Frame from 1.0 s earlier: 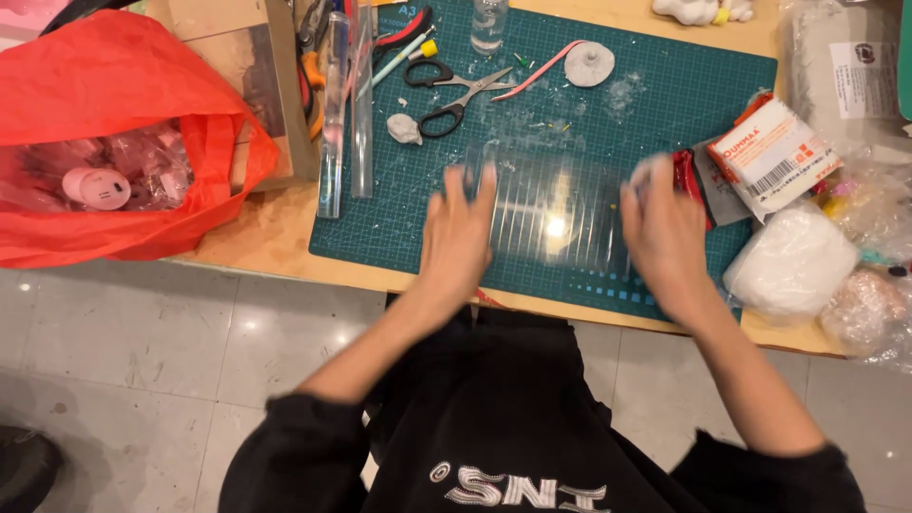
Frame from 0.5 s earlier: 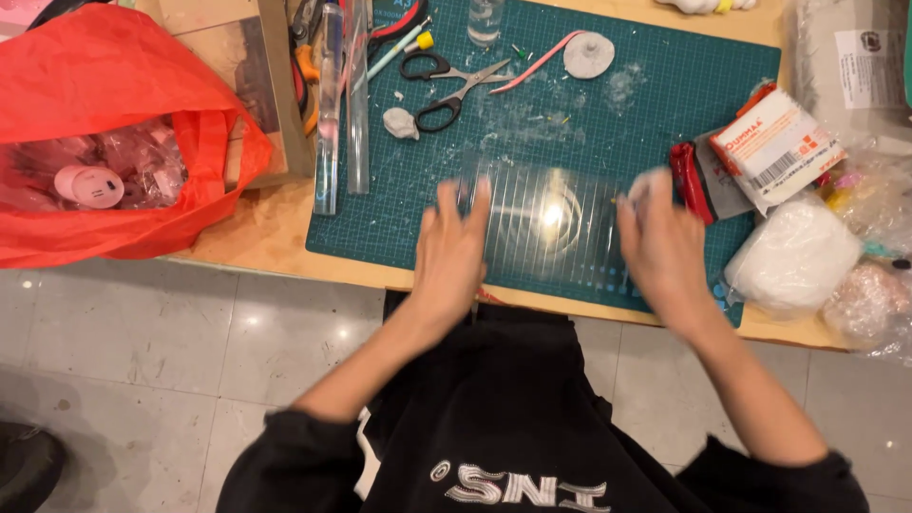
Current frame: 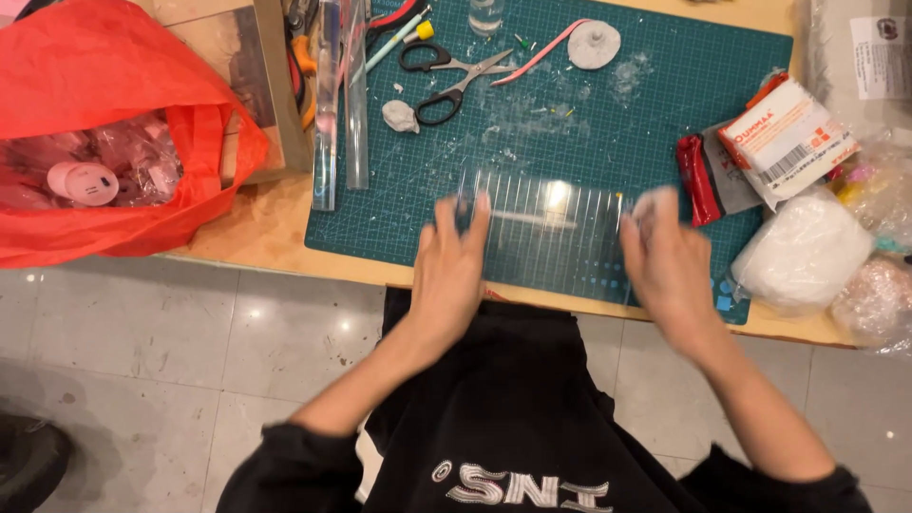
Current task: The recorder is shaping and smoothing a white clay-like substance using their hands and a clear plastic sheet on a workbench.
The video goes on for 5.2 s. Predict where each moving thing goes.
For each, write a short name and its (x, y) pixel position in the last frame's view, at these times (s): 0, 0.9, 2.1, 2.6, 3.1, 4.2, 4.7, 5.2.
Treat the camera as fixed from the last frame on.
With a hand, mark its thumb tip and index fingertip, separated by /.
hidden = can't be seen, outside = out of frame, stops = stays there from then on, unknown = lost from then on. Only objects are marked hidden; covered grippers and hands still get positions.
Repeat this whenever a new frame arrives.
clear ridged plastic sheet: (547, 238) (546, 229) (552, 192) (556, 182) (560, 174) (555, 214) (558, 196) (557, 175)
thin white clay strand: (533, 218) (528, 214) hidden (535, 195) (541, 193) hidden hidden (544, 190)
small white clay lump: (648, 204) (645, 196) (654, 151) (652, 132) (657, 131) (655, 176) (658, 156) (657, 132)
left hand: (458, 256)/(481, 189) (452, 257)/(476, 187) (461, 233)/(483, 156) (463, 223)/(480, 145) (467, 209)/(488, 133) (457, 243)/(482, 171) (460, 229)/(487, 153) (464, 207)/(488, 134)
right hand: (626, 215)/(642, 211) (622, 209)/(640, 205) (628, 175)/(647, 170) (627, 158)/(645, 150) (632, 155)/(652, 147) (632, 193)/(649, 190) (632, 174)/(652, 169) (634, 152)/(652, 144)

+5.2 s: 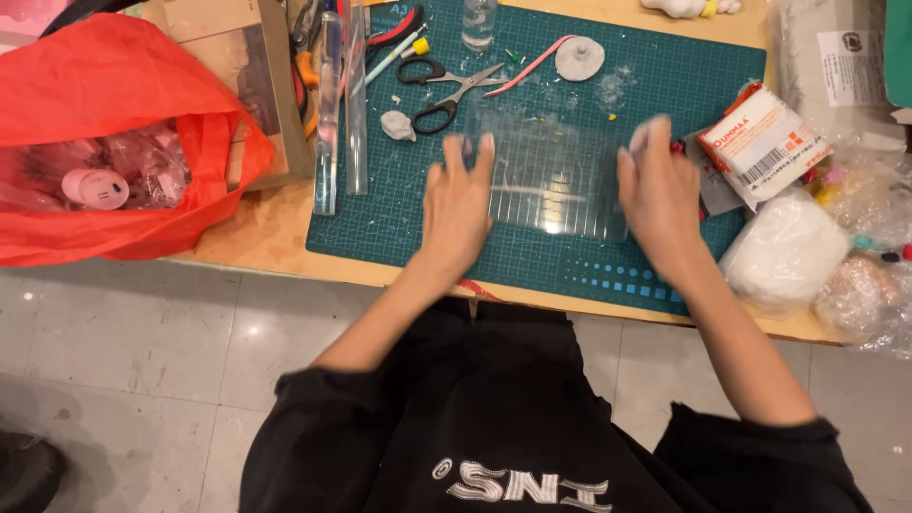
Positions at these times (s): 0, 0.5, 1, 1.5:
clear ridged plastic sheet: (550, 178) (551, 176) (537, 219) (535, 234)
thin white clay strand: (539, 192) (537, 194) (530, 218) (521, 229)
small white clay lump: (643, 137) (639, 134) (639, 183) (628, 199)
left hand: (462, 210)/(485, 140) (463, 209)/(484, 136) (447, 249)/(472, 181) (446, 257)/(470, 191)
right hand: (622, 156)/(639, 148) (620, 154)/(638, 147) (615, 197)/(634, 194) (609, 204)/(627, 196)

